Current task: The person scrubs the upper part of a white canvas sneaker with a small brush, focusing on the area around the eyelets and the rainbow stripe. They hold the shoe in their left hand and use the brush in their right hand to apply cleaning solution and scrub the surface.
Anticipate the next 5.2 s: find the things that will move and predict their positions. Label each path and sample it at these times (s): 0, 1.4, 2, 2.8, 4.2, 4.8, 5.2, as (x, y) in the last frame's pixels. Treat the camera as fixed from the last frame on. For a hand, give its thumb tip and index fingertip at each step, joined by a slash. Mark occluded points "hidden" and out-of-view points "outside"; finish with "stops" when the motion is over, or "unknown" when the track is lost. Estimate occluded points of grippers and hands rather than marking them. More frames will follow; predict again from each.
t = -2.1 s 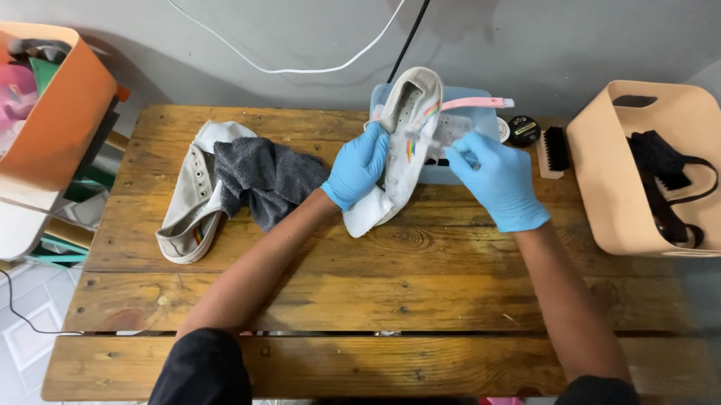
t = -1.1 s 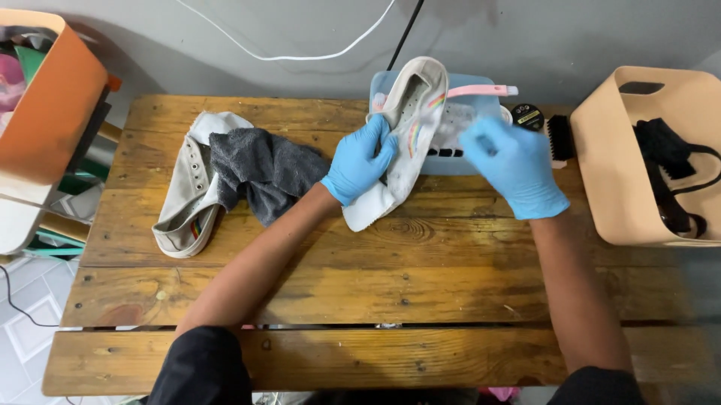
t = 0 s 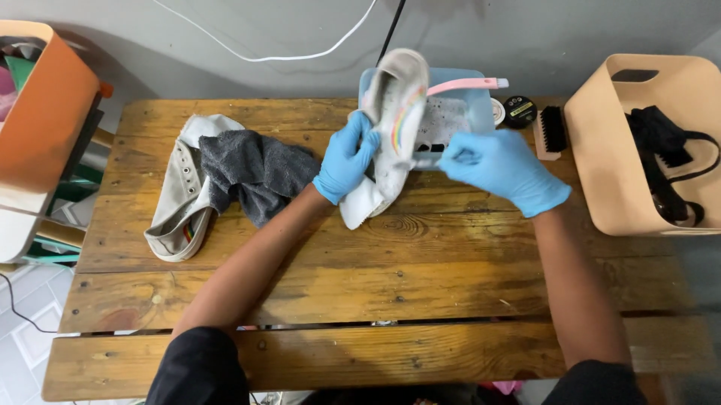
white canvas sneaker with rainbow stripe: (392, 137) (373, 144) (385, 150) stops
small clear-handled toothbrush: (434, 163) (466, 117) (418, 159) (420, 171) (427, 148) (450, 116) (435, 140)
right hand: (442, 157)/(452, 158) (499, 123)/(484, 122) (427, 162)/(426, 149) (435, 176)/(430, 167) (438, 150)/(441, 149) (465, 127)/(466, 120) (454, 143)/(448, 138)

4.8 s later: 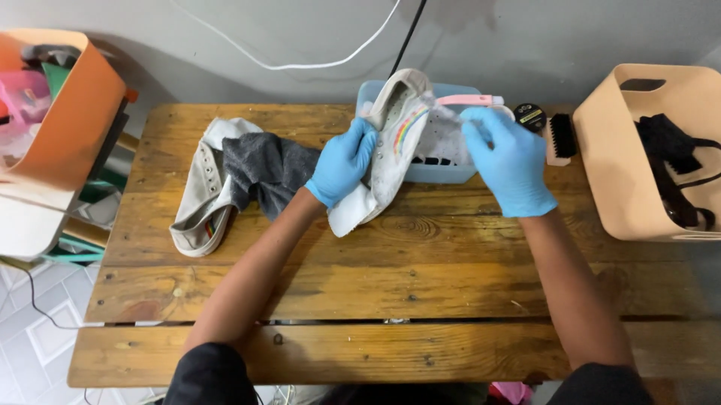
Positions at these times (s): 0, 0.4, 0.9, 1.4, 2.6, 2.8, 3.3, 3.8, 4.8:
small clear-handled toothbrush: (453, 115) (438, 139) (412, 178) (411, 196) (411, 173) (404, 189) (412, 172) (424, 147) (434, 133)
left hand: (375, 137)/(368, 141) (379, 141)/(371, 142) (378, 136)/(369, 135) (374, 138)/(368, 131) (374, 136)/(366, 137) (377, 136)/(367, 126) (376, 136)/(372, 134) (374, 133)/(369, 129) (369, 132)/(363, 136)
right hand: (468, 125)/(469, 118) (456, 142)/(451, 136) (425, 179)/(426, 171) (427, 195)/(427, 188) (422, 174)/(424, 168) (414, 183)/(421, 183) (422, 175)/(428, 170) (435, 153)/(443, 150) (450, 140)/(459, 142)

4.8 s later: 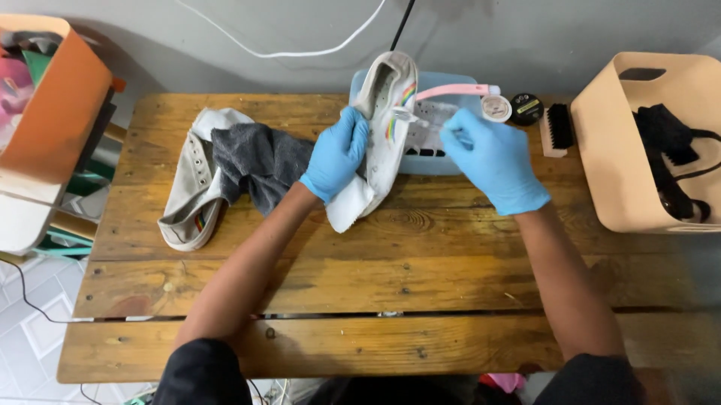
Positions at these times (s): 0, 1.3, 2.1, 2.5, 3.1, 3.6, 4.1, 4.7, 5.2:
small clear-handled toothbrush: (433, 126) (437, 110) (433, 119) (431, 124) (457, 128) (428, 125) (410, 144) stops
left hand: (366, 125)/(360, 129) (364, 131)/(362, 130) (366, 136)/(359, 132) (362, 137)/(363, 136) (374, 128)/(356, 135) (376, 120)/(380, 112) (373, 155)/(389, 114) (373, 160)/(389, 115) (367, 140)/(390, 115)
right hand: (448, 133)/(458, 135) (452, 117)/(456, 121) (412, 137)/(418, 135) (435, 123)/(437, 117) (464, 131)/(462, 126) (439, 128)/(441, 117) (417, 145)/(420, 144) stops

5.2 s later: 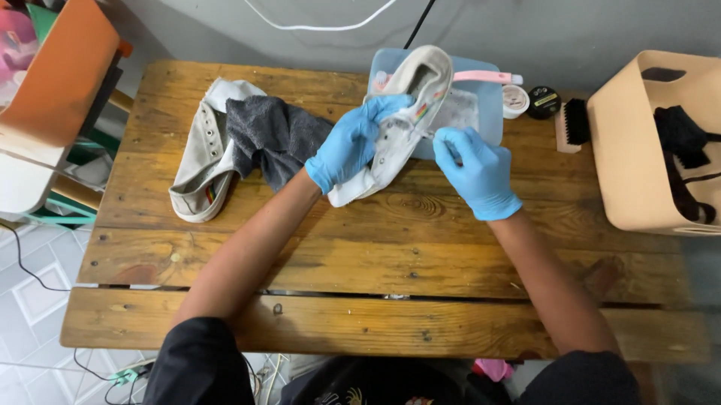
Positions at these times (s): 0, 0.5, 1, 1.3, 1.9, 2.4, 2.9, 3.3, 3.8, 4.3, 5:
small clear-handled toothbrush: (428, 135) (431, 129) (412, 153) (401, 163) (400, 166) (437, 131) (412, 157) (423, 154) (411, 159) (426, 143) (429, 142)
right hand: (438, 137)/(443, 138) (441, 137)/(445, 138) (424, 151)/(424, 154) (418, 159)/(421, 169) (419, 160)/(424, 171) (457, 133)/(458, 136) (427, 155)/(426, 158) (438, 147)/(439, 155) (426, 156)/(427, 161) (438, 145)/(442, 147) (443, 146)/(445, 150)

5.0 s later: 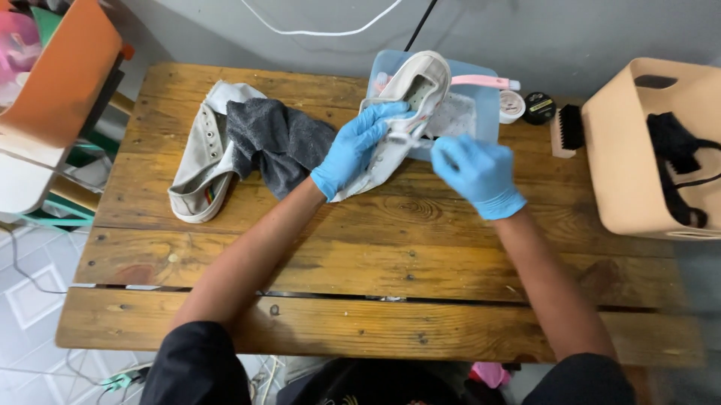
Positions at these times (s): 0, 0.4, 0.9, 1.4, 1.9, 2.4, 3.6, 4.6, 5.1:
white canvas sneaker with rainbow stripe: (398, 129) (400, 135) (396, 122) (448, 84) (467, 90) (464, 73) (472, 72) (439, 33) (458, 45)
small clear-handled toothbrush: (425, 142) (412, 164) (468, 133) (514, 105) (496, 110) (487, 106) (511, 92) (521, 90) (526, 89)
left hand: (391, 122)/(405, 101) (379, 160)/(380, 139) (385, 143)/(385, 133) (451, 24)/(438, 50) (465, 27)/(433, 50) (448, 15)/(455, 27) (447, 17)/(446, 30) outside/(399, 13) outside/(421, 10)
right hand: (439, 146)/(441, 150) (417, 157)/(427, 163) (482, 128)/(485, 128) (533, 115)/(535, 110) (518, 116)/(517, 120) (508, 101)/(507, 114) (533, 100)/(536, 113) (476, 90)/(499, 109) (545, 78)/(549, 86)

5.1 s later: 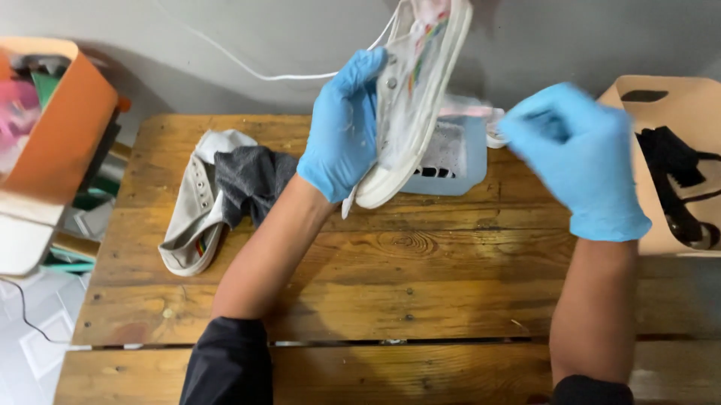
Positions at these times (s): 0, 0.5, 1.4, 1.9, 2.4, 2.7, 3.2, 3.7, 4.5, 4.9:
white canvas sneaker with rainbow stripe: (415, 99) (442, 118) (437, 111) (437, 110) (440, 122) (436, 121) (430, 126) (435, 133) (439, 131) (425, 115)
small clear-handled toothbrush: (491, 130) (453, 119) (455, 131) (503, 77) (515, 67) (498, 78) (500, 80) (463, 123) (468, 133) (457, 167)
left hand: (382, 58)/(374, 70) (409, 73)/(408, 85) (405, 66)/(406, 80) (405, 68)/(398, 91) (410, 85)/(393, 102) (408, 81)/(391, 91) (397, 71)/(393, 77) (407, 76)/(386, 91) (415, 67)/(395, 86) (400, 60)/(424, 54)
right hand: (509, 119)/(513, 127) (478, 115)/(487, 128) (474, 128)/(482, 134) (529, 85)/(541, 108) (536, 79)/(545, 92) (526, 87)/(540, 109) (521, 87)/(528, 108) (480, 124)/(489, 121) (485, 125)/(498, 127) (481, 148)/(496, 158)

